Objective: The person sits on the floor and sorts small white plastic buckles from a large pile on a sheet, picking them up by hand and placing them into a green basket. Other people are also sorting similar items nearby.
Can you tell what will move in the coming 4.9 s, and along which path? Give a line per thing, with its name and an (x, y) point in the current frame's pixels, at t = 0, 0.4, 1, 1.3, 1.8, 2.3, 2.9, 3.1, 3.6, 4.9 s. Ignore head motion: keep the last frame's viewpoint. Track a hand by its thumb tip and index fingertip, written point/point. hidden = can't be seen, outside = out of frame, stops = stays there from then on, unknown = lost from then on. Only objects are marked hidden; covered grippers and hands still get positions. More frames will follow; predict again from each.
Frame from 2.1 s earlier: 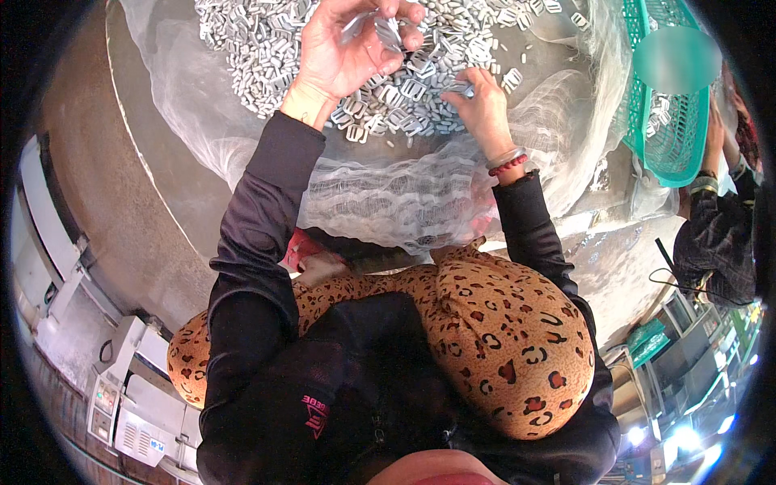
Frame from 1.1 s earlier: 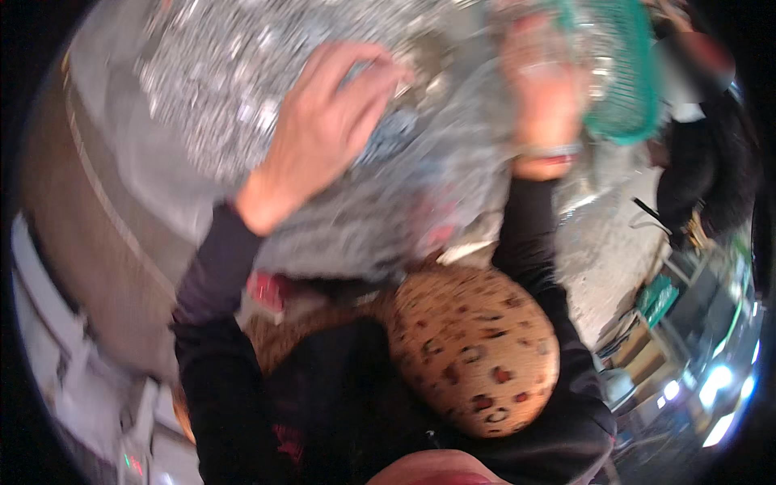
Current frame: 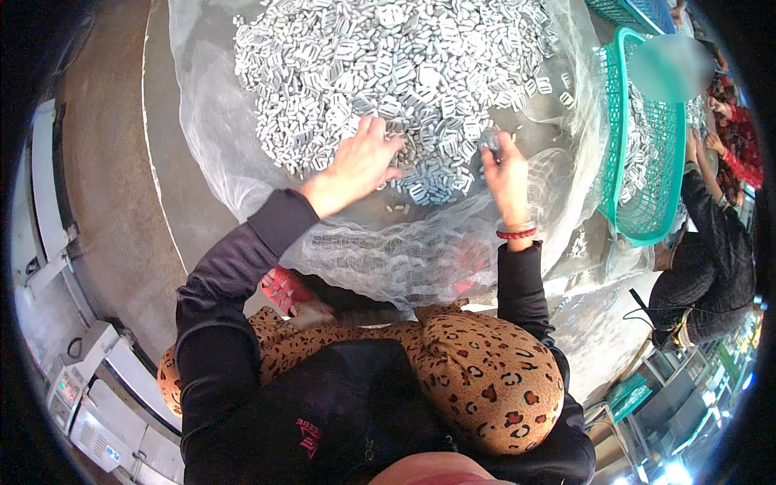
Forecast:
handful of white buckles: (490, 139) (459, 151) (488, 158) (466, 167) hidden hidden hidden hidden hidden hidden
handful of white buckles: hidden hidden hidden hidden hidden hidden (499, 134) (507, 186) (496, 148) (622, 136)
handful of white buckles: hidden hidden hidden hidden hidden hidden (418, 109) (467, 160) (423, 116) hidden
left hand: (398, 165)/(393, 146) (396, 152)/(397, 143) (415, 162)/(414, 146) (461, 160)/(487, 153) (413, 193)/(434, 186) (389, 166)/(406, 162) (423, 99)/(443, 83) (448, 170)/(467, 154) (448, 90)/(465, 107) (508, 132)/(532, 121)
right hand: (474, 148)/(483, 132) (449, 152)/(447, 146) (505, 150)/(491, 137) (475, 147)/(464, 137) (555, 127)/(535, 101) (446, 166)/(461, 143) (512, 134)/(503, 123) (502, 174)/(506, 171) (497, 139)/(496, 139) (611, 116)/(614, 97)

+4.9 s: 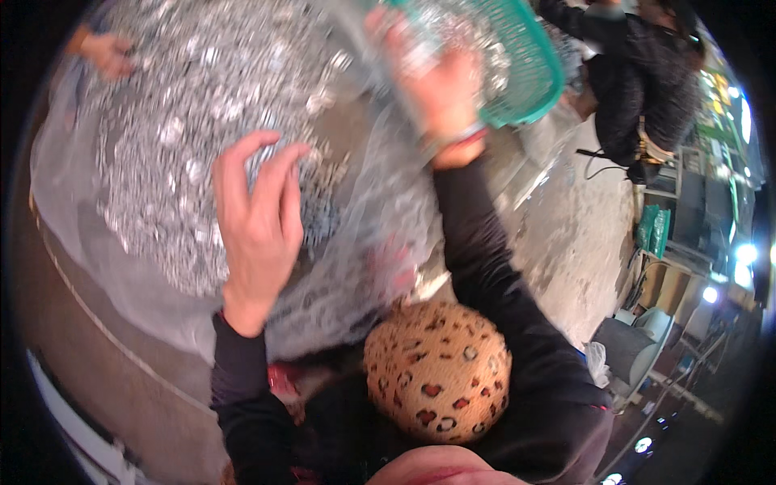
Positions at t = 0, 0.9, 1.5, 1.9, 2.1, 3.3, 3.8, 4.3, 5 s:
handful of white buckles: hidden (201, 221) (234, 214) hidden hidden hidden hidden (210, 258) hidden
handful of white buckles: hidden (290, 202) (280, 211) hidden hidden hidden hidden (308, 211) (431, 70)
left hand: (285, 178)/(295, 149) (197, 213)/(200, 196) (221, 208)/(225, 190) (248, 247)/(237, 237) (255, 254)/(243, 246) (264, 272)/(253, 250) (247, 253)/(245, 235) (205, 240)/(211, 233) (265, 250)/(271, 217)
right hand: (390, 51)/(387, 27) (289, 213)/(279, 200) (278, 211)/(261, 189) (269, 206)/(267, 177) (266, 217)/(252, 200) (320, 253)/(318, 241) (321, 228)/(310, 223) (317, 190)/(296, 193) (438, 54)/(403, 33)

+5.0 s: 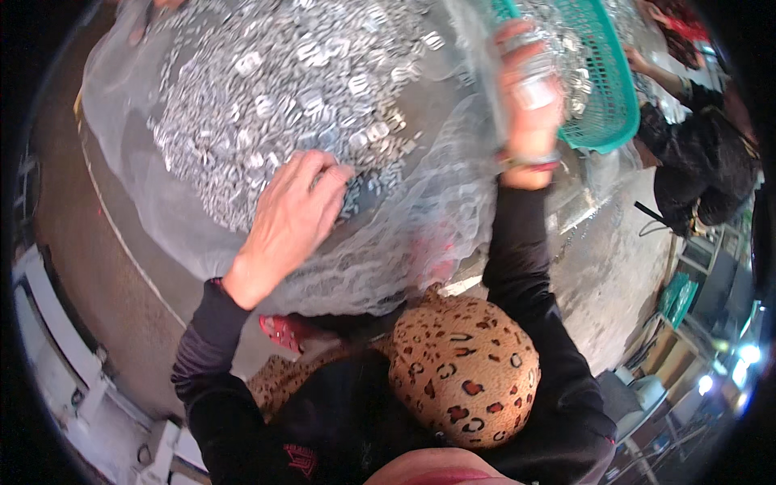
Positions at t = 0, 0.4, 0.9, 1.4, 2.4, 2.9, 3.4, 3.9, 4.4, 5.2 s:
handful of white buckles: hidden hidden hidden (285, 154) (309, 150) (269, 171) (330, 146) hidden hidden hidden
left hand: (327, 200)/(345, 169) (298, 224)/(317, 208) (299, 174)/(288, 150) (285, 170)/(287, 147) (301, 137)/(312, 139) (276, 142)/(280, 127) (322, 149)/(314, 137) (311, 227)/(319, 200) (282, 195)/(300, 184) (301, 193)/(291, 164)
right hand: (541, 66)/(515, 36) (398, 86)/(396, 53) (341, 183)/(334, 148) (340, 147)/(328, 139) (371, 161)/(363, 141) (337, 158)/(325, 141) (374, 126)/(349, 128) (605, 93)/(565, 55) (328, 196)/(308, 159) (377, 145)/(384, 107)

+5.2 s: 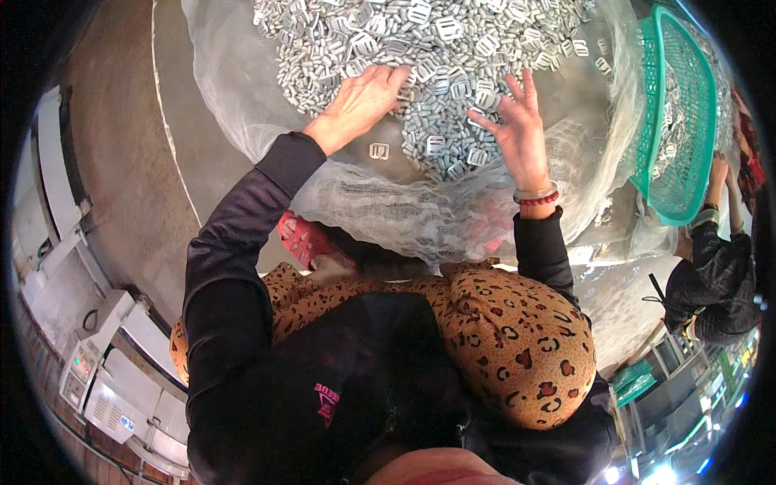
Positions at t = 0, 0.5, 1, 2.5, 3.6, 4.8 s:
handful of white buckles: hidden hidden hidden hidden (464, 175) (536, 123)
left hand: (397, 101)/(405, 68) (448, 39)/(432, 41) (417, 74)/(427, 57) (475, 128)/(497, 121) (431, 104)/(436, 114) (429, 134)/(437, 126)
right hand: (508, 97)/(522, 70) (481, 112)/(486, 87) (435, 103)/(441, 85) (716, 161)/(695, 104) (451, 182)/(454, 172) (543, 117)/(537, 99)

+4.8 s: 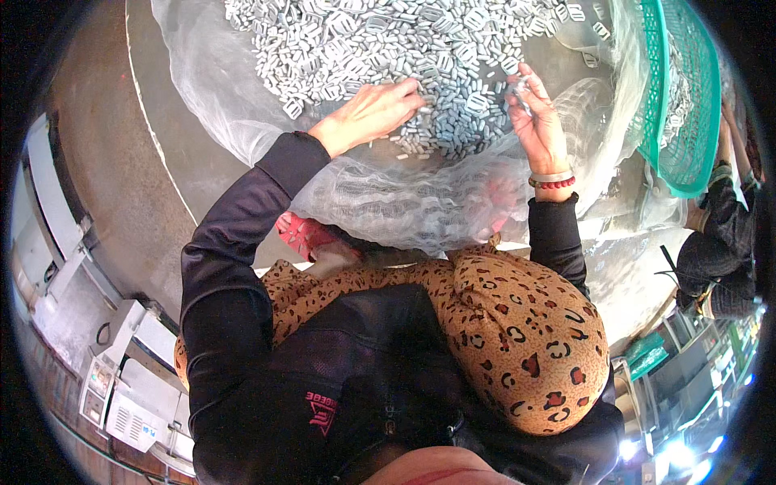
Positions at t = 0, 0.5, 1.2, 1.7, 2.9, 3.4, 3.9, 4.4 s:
handful of white buckles: hidden (389, 88) (411, 62) hidden hidden hidden hidden hidden
handful of white buckles: (520, 92) (498, 95) (498, 120) hidden hidden hidden hidden hidden
left hand: (409, 113)/(416, 104) (398, 102)/(388, 91) (423, 40)/(437, 54) (441, 70)/(441, 60) (304, 78)/(275, 82) (398, 80)/(370, 66) (475, 58)/(486, 7) (446, 19)/(449, 0)
right hand: (527, 85)/(520, 66) (493, 103)/(502, 56) (495, 104)/(478, 85) (457, 117)/(465, 100) (621, 41)/(606, 20) (402, 111)/(405, 87) (517, 75)/(508, 49) (506, 54)/(520, 22)

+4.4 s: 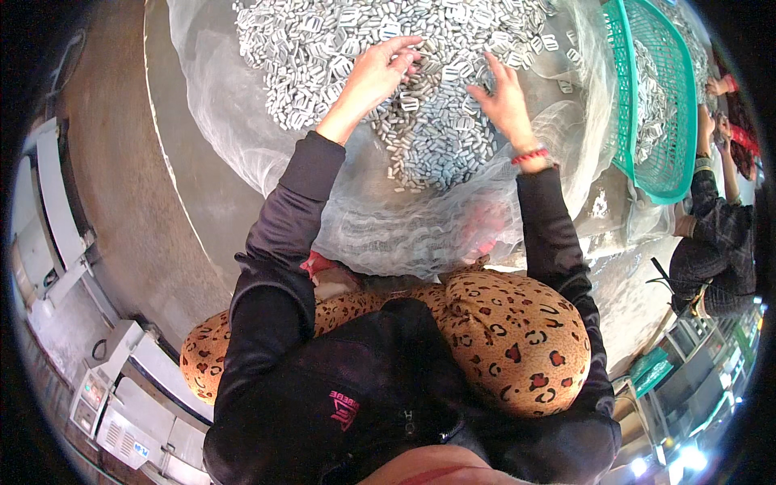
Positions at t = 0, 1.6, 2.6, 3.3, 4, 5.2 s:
handful of white buckles: hidden (440, 143) (496, 152) (507, 105) hidden hidden
handful of white buckles: hidden (387, 105) hidden (361, 119) hidden hidden
left hand: (419, 61)/(422, 44) (420, 95)/(420, 93) (430, 166)/(432, 155) (365, 131)/(367, 113) (490, 146)/(504, 129) (440, 104)/(421, 89)
right hand: (475, 88)/(485, 57) (445, 150)/(444, 136) (486, 156)/(482, 135) (499, 111)/(502, 93) (516, 115)/(488, 102) (443, 128)/(449, 90)

